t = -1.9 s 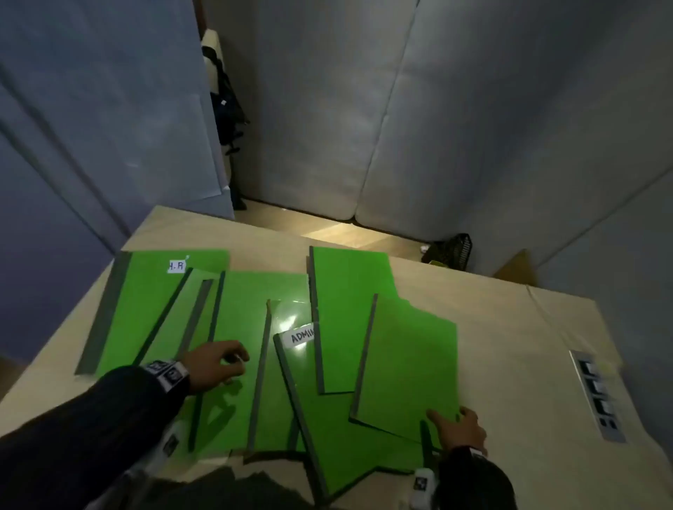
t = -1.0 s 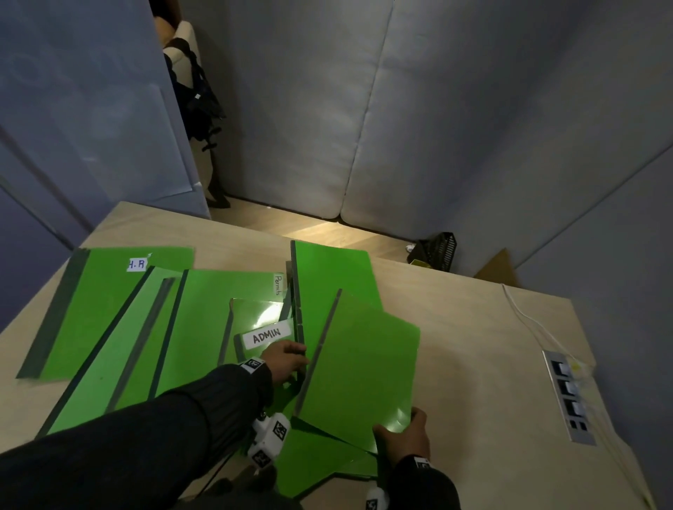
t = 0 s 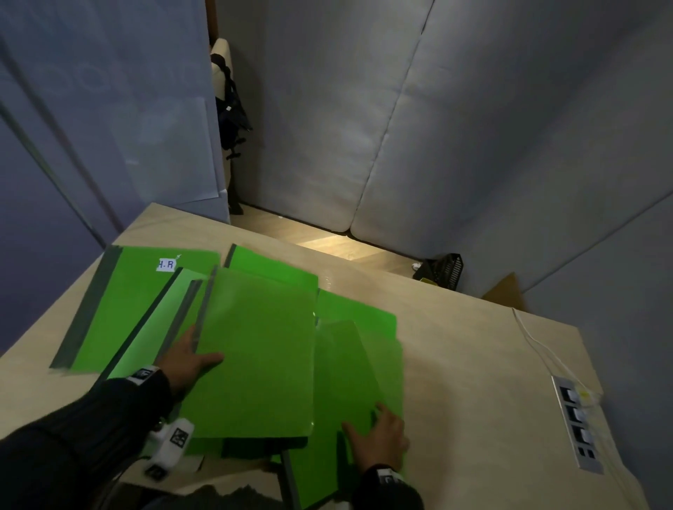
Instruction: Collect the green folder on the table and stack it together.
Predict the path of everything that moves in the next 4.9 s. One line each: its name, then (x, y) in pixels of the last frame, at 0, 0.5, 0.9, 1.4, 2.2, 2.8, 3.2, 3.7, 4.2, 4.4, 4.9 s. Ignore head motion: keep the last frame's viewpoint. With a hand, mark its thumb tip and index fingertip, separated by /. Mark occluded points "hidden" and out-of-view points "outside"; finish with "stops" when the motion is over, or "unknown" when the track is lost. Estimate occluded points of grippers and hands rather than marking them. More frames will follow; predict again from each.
plain olive-green folder: (252, 352) (160, 364) (192, 360) hidden hidden hidden hidden hidden hidden hidden hidden
long bright green folder: (271, 269) (153, 259) (196, 260) (210, 259) (224, 252) (241, 244) (172, 232) (168, 237) (252, 236) (243, 237) (164, 234)
green folder labeled ADMIN: (342, 410) (324, 403) (306, 344) (192, 361) (194, 354) hidden hidden hidden hidden hidden hidden
plain olive-green folder: (387, 366) (387, 366) (387, 366) (365, 391) (334, 341) (234, 360) (175, 345) (172, 357) (242, 358) (232, 353) (181, 351)
long bright green folder: (357, 314) (357, 314) (357, 314) (357, 314) (357, 314) (357, 314) (344, 381) (384, 376) (334, 299) (321, 280) hidden
long dark green folder: hidden hidden hidden hidden hidden hidden hidden (349, 359) (349, 359) (349, 359) (341, 373)
left hand: (229, 356)/(206, 319) (125, 367)/(99, 344) (161, 360)/(164, 344) (172, 369)/(155, 331) (186, 334)/(177, 316) (188, 366)/(193, 333) (121, 350)/(127, 330) (121, 337)/(122, 339) (196, 332)/(207, 341) (188, 326)/(198, 331) (131, 331)/(139, 335)
right hand: (341, 426)/(376, 411) (366, 442)/(378, 434) (355, 387)/(369, 377) (344, 424)/(395, 417) (373, 395)/(382, 381) (284, 382)/(296, 374) (348, 416)/(401, 426) (406, 428)/(410, 427) (328, 386)/(343, 362) (332, 379)/(342, 384) (375, 423)/(388, 431)

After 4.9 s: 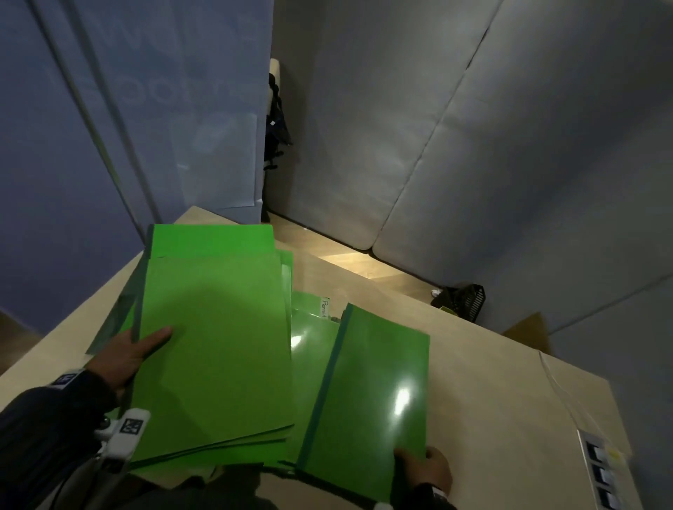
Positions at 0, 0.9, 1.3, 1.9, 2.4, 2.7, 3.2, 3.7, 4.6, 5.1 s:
long bright green folder: (212, 241) (189, 238) (100, 234) (234, 240) (167, 250) (174, 254) (254, 258) (161, 250) (198, 252) (63, 239)
plain olive-green folder: (213, 355) (199, 350) (142, 336) hidden hidden hidden hidden hidden hidden hidden
long dark green folder: (368, 400) (271, 269) (194, 248) hidden hidden hidden hidden hidden hidden hidden
plain glossy green folder: (308, 368) (324, 389) (322, 377) (231, 353) (189, 355) (193, 358) hidden hidden hidden hidden
plain green folder: hidden (370, 386) (370, 386) (370, 386) (343, 395) (375, 391) (229, 379) (164, 364) hidden hidden
green folder with red H.R. and blank labels: hidden hidden hidden hidden hidden (316, 385) (316, 385) (343, 391) (214, 370) (118, 350)
long light green folder with tab label: (308, 305) (308, 305) (308, 305) (308, 305) (308, 305) (308, 305) (308, 305) (308, 305) (308, 305) (255, 356)
left hand: (171, 331)/(174, 334) (149, 334)/(157, 319) (100, 332)/(107, 348) (200, 351)/(184, 342) (150, 352)/(142, 345) (152, 347)/(140, 348) (204, 363)/(202, 337) (134, 355)/(134, 343) (148, 338)/(157, 337) (51, 346)/(51, 337)
right hand: (390, 454)/(403, 465) (327, 414)/(374, 420) (350, 410)/(354, 407) (274, 373)/(300, 354) (354, 442)/(391, 453) (408, 435)/(406, 423) (288, 406)/(292, 396) (345, 444)/(389, 443) (280, 378)/(283, 350) (268, 390)/(320, 375)

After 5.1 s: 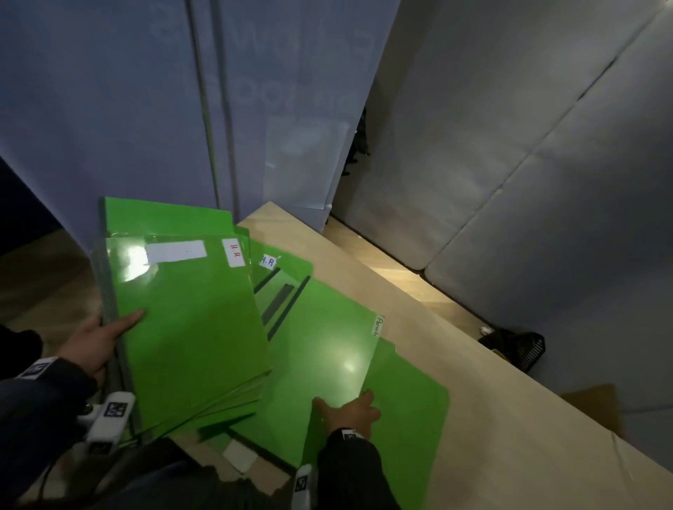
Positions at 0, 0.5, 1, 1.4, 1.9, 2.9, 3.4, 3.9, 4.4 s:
long bright green folder: (168, 220) (188, 228) (255, 244) (258, 252) (285, 252) (201, 223) (190, 212) (272, 238) (301, 242)
green folder with red H.R. and blank labels: (189, 328) (198, 346) (241, 353) (243, 364) (260, 358) hidden hidden hidden hidden
long light green folder with tab label: (313, 368) (285, 312) hidden hidden hidden hidden hidden hidden hidden
green folder with wide gray spine: (407, 426) (407, 426) (407, 426) (380, 425) (465, 429) (213, 330) (201, 314) (252, 334) hidden
green folders with black scribbles: hidden hidden hidden hidden (352, 397) (349, 406) (375, 404) (397, 376) (283, 362)
left hand: (142, 315)/(142, 306) (126, 330)/(142, 328) (194, 328)/(202, 311) (204, 333)/(212, 338) (231, 323)/(227, 327) (164, 318)/(154, 315) (152, 309)/(144, 304) (213, 321)/(215, 318) (246, 344)/(238, 318)
right hand: (313, 400)/(364, 397) (307, 364)/(319, 336) (329, 375)/(342, 374) (378, 457)/(437, 478) outside (352, 424)/(419, 433) (397, 431)/(406, 424) (485, 426)/(475, 412) (321, 380)/(363, 353)

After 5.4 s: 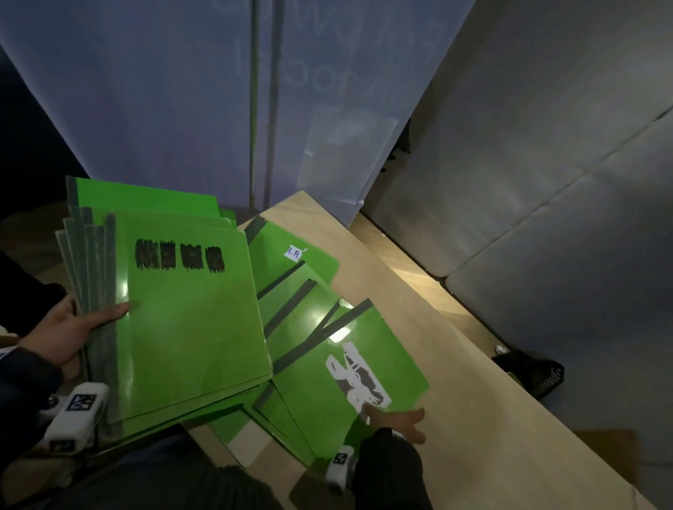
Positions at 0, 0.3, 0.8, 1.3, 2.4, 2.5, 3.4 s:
long bright green folder: (145, 200) (145, 198) (245, 207) (163, 191) (120, 187) (137, 189) (263, 210)
green folder with torn white label: (349, 384) (366, 384) (243, 343) (156, 327) (140, 324) (154, 325) (246, 342)
green folder labeled DOCUMENT: (284, 415) (284, 415) (284, 415) (284, 415) (344, 412) (376, 401) (485, 415)
left hand: (121, 308)/(112, 296) (122, 308)/(112, 293) (174, 312)/(182, 302) (112, 312)/(112, 291) (90, 314)/(91, 292) (104, 312)/(106, 292) (215, 317)/(212, 292)
right hand: (361, 407)/(416, 416) (396, 407)/(404, 401) (299, 353)/(326, 328) (288, 368)/(274, 334) (367, 376)/(380, 365) (408, 366)/(417, 364) (478, 427)/(470, 409)

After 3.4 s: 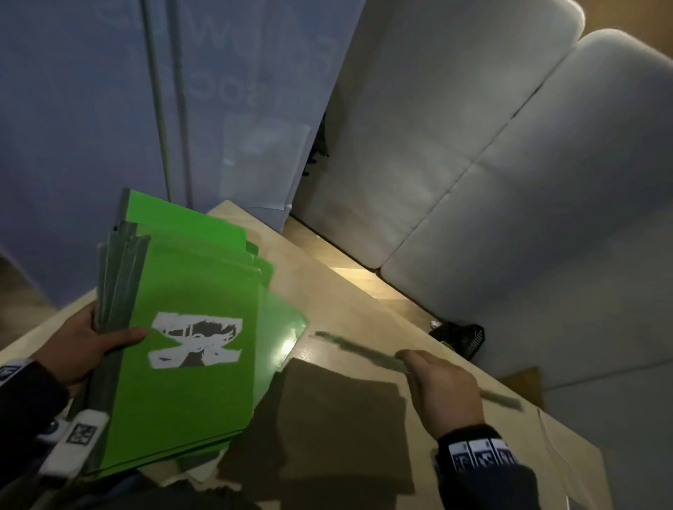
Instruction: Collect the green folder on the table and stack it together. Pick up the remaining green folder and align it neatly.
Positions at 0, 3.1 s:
pale green folder: (276, 336) (226, 361)
left hand: (146, 334)/(139, 310) (178, 351)/(172, 329)

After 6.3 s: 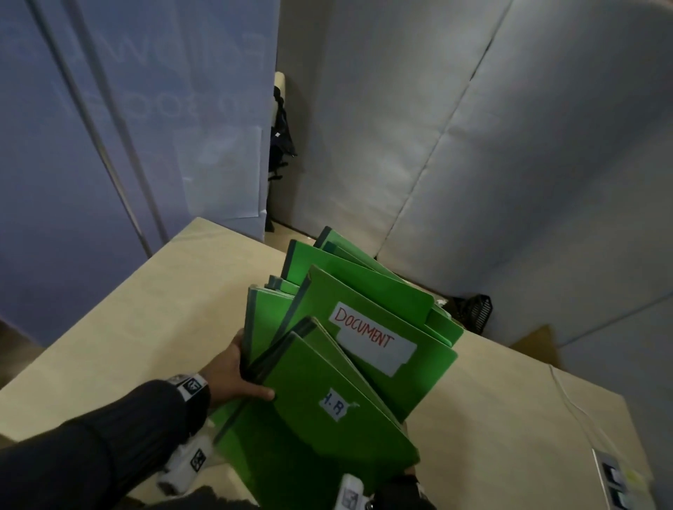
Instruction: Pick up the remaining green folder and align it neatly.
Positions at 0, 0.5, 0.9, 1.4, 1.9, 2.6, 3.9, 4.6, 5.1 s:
long bright green folder: (363, 280) (332, 270) (338, 291) (337, 303) (323, 324) (329, 324) (333, 326) (195, 269) (186, 272)
green folder labeled DOCUMENT: (368, 347) (353, 327) (357, 347) (345, 352) hidden hidden hidden hidden hidden
pale green folder: (355, 252) (334, 233) (345, 252) (342, 254) hidden hidden hidden hidden hidden
green folder with small blue H.R. label: (321, 415) (319, 388) (314, 393) (303, 395) (294, 401) (296, 402) (301, 395) (153, 360) (139, 361)
left hand: (273, 398)/(257, 337) (268, 368)/(264, 328) (261, 371)/(261, 337) (248, 375)/(255, 329) (259, 336)/(261, 290) (249, 311)/(268, 290) (253, 393)/(261, 363) (120, 337)/(91, 338) (76, 355)/(63, 354)

